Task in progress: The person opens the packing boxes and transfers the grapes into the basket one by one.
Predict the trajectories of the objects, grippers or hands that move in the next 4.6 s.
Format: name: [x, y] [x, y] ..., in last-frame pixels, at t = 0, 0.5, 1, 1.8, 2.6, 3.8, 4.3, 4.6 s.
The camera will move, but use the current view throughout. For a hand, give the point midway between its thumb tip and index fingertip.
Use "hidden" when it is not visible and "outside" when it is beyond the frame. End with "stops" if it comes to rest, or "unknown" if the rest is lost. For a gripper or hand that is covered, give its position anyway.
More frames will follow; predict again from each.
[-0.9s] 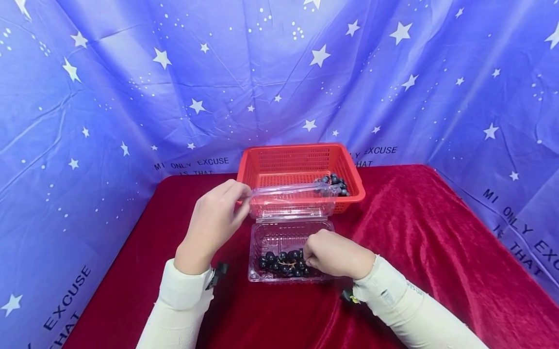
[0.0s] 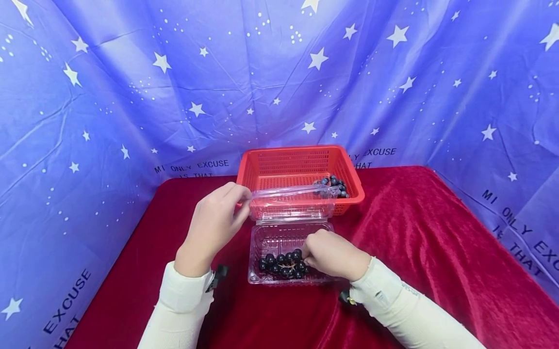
bunch of dark grapes: [285, 265] [285, 265] [285, 265] [285, 267] [288, 265] [301, 254] [311, 245] [313, 244]
right hand: [315, 264] [315, 263] [317, 264] [315, 268] [318, 261] [323, 247] [327, 239] [330, 234]

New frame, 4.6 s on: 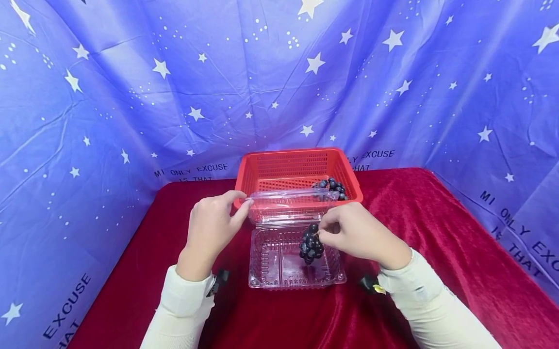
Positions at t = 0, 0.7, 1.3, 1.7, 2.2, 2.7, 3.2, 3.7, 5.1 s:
bunch of dark grapes: [311, 245] [322, 236] [331, 227] [342, 217] [351, 203] [355, 193] [352, 184] [341, 180] [332, 189]
right hand: [328, 236] [340, 226] [353, 215] [364, 203] [376, 189] [382, 179] [378, 173] [364, 175] [350, 190]

